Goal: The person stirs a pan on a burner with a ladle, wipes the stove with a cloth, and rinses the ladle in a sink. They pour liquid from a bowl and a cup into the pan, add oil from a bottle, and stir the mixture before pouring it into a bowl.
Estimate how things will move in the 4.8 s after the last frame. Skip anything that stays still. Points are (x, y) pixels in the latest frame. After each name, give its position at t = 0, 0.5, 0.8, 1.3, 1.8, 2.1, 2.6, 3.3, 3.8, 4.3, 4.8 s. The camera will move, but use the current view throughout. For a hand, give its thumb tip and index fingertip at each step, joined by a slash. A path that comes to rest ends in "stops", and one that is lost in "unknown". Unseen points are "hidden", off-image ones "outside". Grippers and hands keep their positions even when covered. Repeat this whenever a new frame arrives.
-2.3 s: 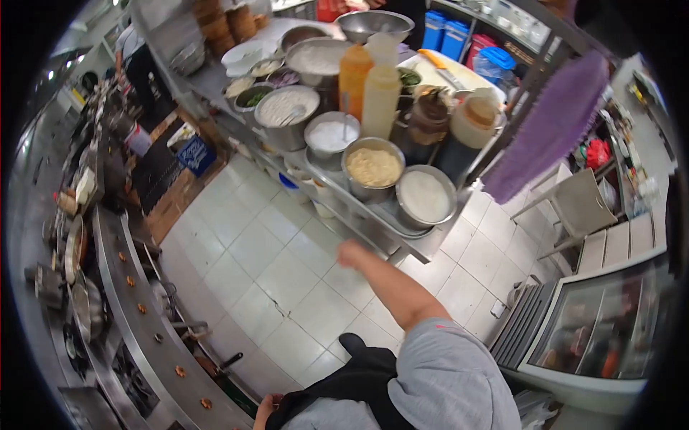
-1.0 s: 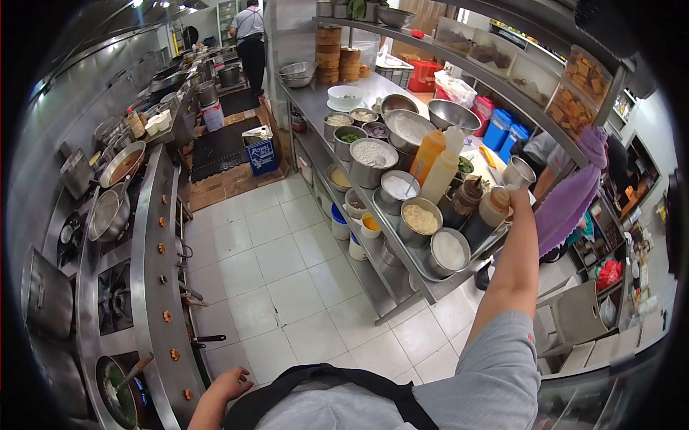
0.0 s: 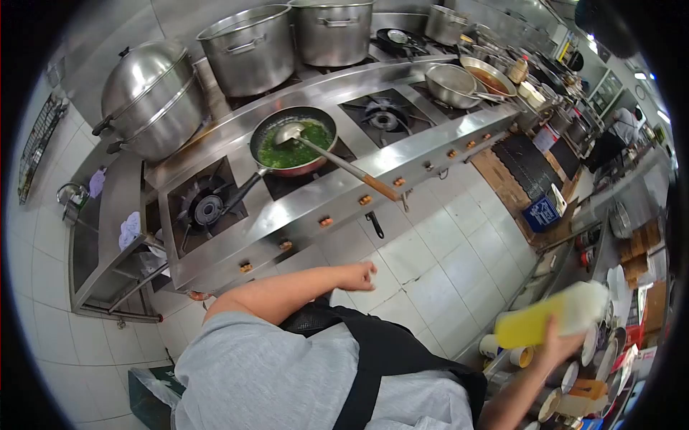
clear squeeze bottle of yellow oil: (551, 315) (394, 171) (359, 137) (341, 106) (341, 90) (319, 95) (338, 105) (335, 96) (349, 108) (363, 129) (367, 139)
long steel ladle with wooden handle: (336, 160) (309, 155) (245, 145) (228, 147) (235, 137) (234, 144) (231, 151) (233, 147) (238, 147) (248, 148) (293, 166)
left hand: (375, 282)/(375, 269) (334, 154)/(338, 166) (241, 145)/(240, 152) (207, 156)/(217, 156) (217, 150)/(228, 145) (218, 152)/(227, 148) (211, 161)/(222, 155) (211, 153)/(220, 150) (214, 150)/(224, 150) (232, 152)/(240, 151) (311, 170)/(309, 177)
right hand: (556, 313)/(593, 310) (384, 174)/(396, 132) (347, 149)/(331, 122) (329, 117)/(310, 113) (327, 102)/(315, 101) (303, 103)/(291, 99) (325, 118)/(310, 117) (317, 100)/(306, 94) (331, 108)/(321, 100) (345, 126)/(337, 117) (356, 135)/(384, 107)

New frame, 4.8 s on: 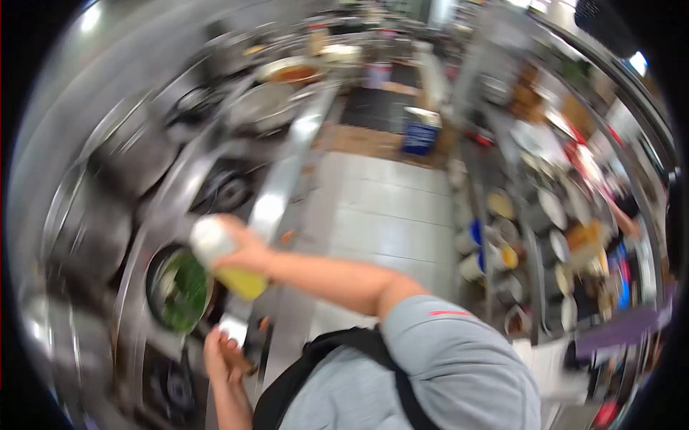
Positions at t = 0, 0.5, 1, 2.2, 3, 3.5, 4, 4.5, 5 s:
clear squeeze bottle of yellow oil: (229, 258) (463, 186) (633, 240) hidden hidden hidden hidden hidden hidden
long steel ladle with wooden handle: (199, 321) hidden hidden hidden (224, 308) (224, 308) (221, 304) (232, 265) (230, 269)
left hand: (215, 325)/(219, 332) (291, 312)/(291, 312) (367, 285)/(361, 290) (374, 297)/(365, 302) (306, 347)/(303, 347) (278, 375)/(282, 376) (170, 351)/(170, 347) (194, 357)/(203, 353) (203, 347)/(213, 341)
right hand: (217, 263)/(218, 212) (464, 181)/(474, 147) (630, 236)/(646, 226) (613, 288)/(616, 296) (504, 279)/(513, 274) (416, 316)/(422, 312) (245, 320)/(237, 294) (276, 289)/(282, 286) (274, 270)/(282, 265)

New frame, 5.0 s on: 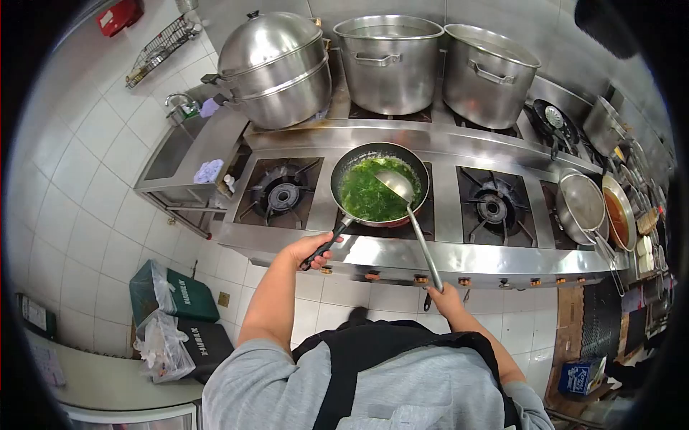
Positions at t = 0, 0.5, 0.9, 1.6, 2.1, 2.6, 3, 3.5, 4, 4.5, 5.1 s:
long steel ladle with wooden handle: (419, 234) (422, 237) (426, 240) (453, 234) (443, 230) (422, 211) (426, 217) (429, 219) (429, 219) (428, 214) (433, 223)
left hand: (331, 230)/(341, 238) (332, 233)/(343, 242) (319, 218)/(326, 228) (349, 234)/(350, 250) (332, 233)/(352, 247) (351, 296)/(351, 308) (345, 293)/(344, 304) (336, 291)/(335, 303) (315, 321)/(315, 331) (317, 286)/(319, 291) (323, 224)/(331, 231)
right hand: (427, 285)/(435, 291) (429, 288)/(436, 293) (434, 300)/(440, 305) (446, 300)/(453, 308) (439, 296)/(445, 303) (445, 230)/(451, 228) (453, 236)/(456, 230) (449, 360)/(446, 356) (448, 334)/(445, 334) (464, 268)/(468, 267) (445, 267)/(448, 261)

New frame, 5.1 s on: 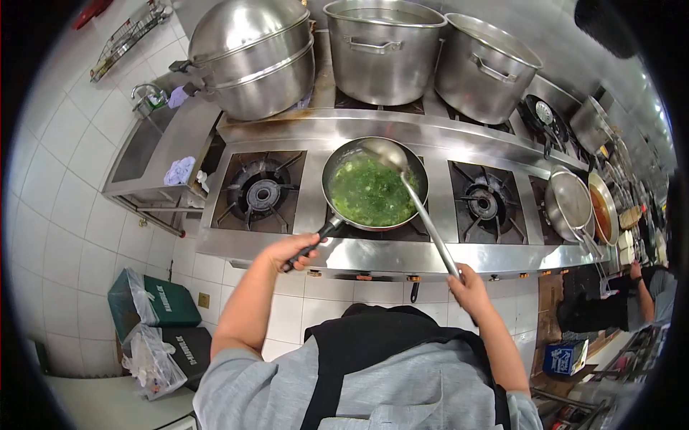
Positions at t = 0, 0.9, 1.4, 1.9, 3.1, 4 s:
long steel ladle with wooden handle: (427, 221) (429, 213) (426, 216) (437, 225) (461, 183) (446, 170)
left hand: (317, 234)/(326, 239) (340, 244)/(351, 254) (303, 228)/(311, 233) (331, 243)/(333, 260) (324, 241)/(327, 248) (327, 246)/(331, 250)
right hand: (449, 275)/(451, 268) (440, 271)/(442, 272) (438, 272)/(441, 271) (452, 279)/(459, 271) (504, 179)/(478, 169) (478, 189)/(465, 166)

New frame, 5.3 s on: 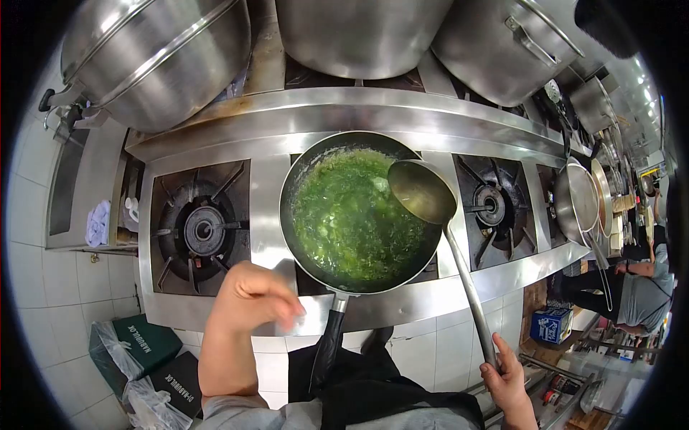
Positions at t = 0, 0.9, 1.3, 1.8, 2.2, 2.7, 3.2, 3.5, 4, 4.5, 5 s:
long steel ladle with wooden handle: (463, 269) (446, 248) (430, 251) (440, 307) (482, 266) (485, 310) (437, 347) (468, 291) (455, 300) (440, 335) (459, 271)
red frying pan with black handle: (361, 213) (359, 216) (362, 224) (368, 225) (372, 236) (367, 235) stops
left hand: (257, 280)/(276, 251) (311, 338)/(329, 330) (321, 343)/(333, 347) (296, 329)/(300, 323) (303, 339)/(309, 328) (318, 341)/(327, 337) (326, 344)/(336, 339) (325, 344)/(339, 341) (325, 340)/(341, 339) (323, 337)/(343, 334) (323, 333)/(346, 332)
right hand: (482, 368)/(496, 335) (472, 337)/(484, 304) (460, 317)/(466, 280) (503, 348)/(502, 327) (506, 319)/(515, 290) (513, 358)/(512, 321) (465, 386)/(450, 348) (480, 352)/(494, 310) (471, 355)/(478, 319) (468, 394)/(468, 355) (476, 331)/(487, 298)

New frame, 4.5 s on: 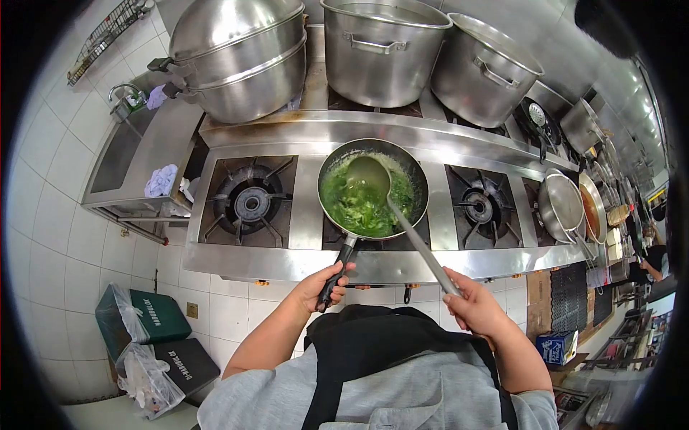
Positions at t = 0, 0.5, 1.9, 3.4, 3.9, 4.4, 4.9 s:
long steel ladle with wooden handle: (419, 242) (435, 215) hidden hidden hidden hidden hidden
right hand: (447, 296)/(444, 269) (454, 266)/(458, 236) unknown

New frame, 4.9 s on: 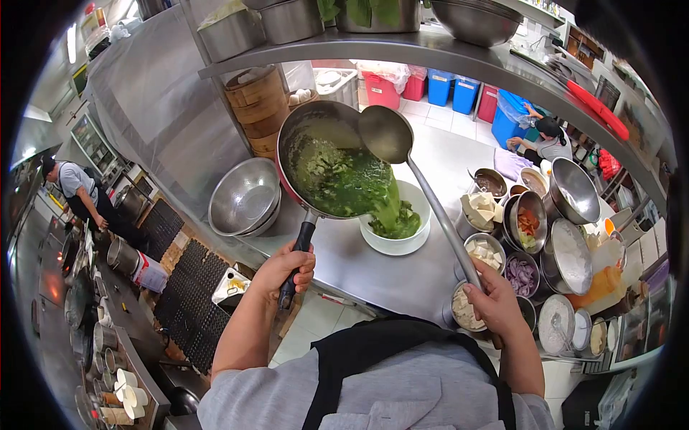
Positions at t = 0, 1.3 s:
left hand: (312, 253)/(311, 248) (323, 265)/(317, 258)
right hand: (466, 287)/(467, 257) (474, 267)/(473, 236)

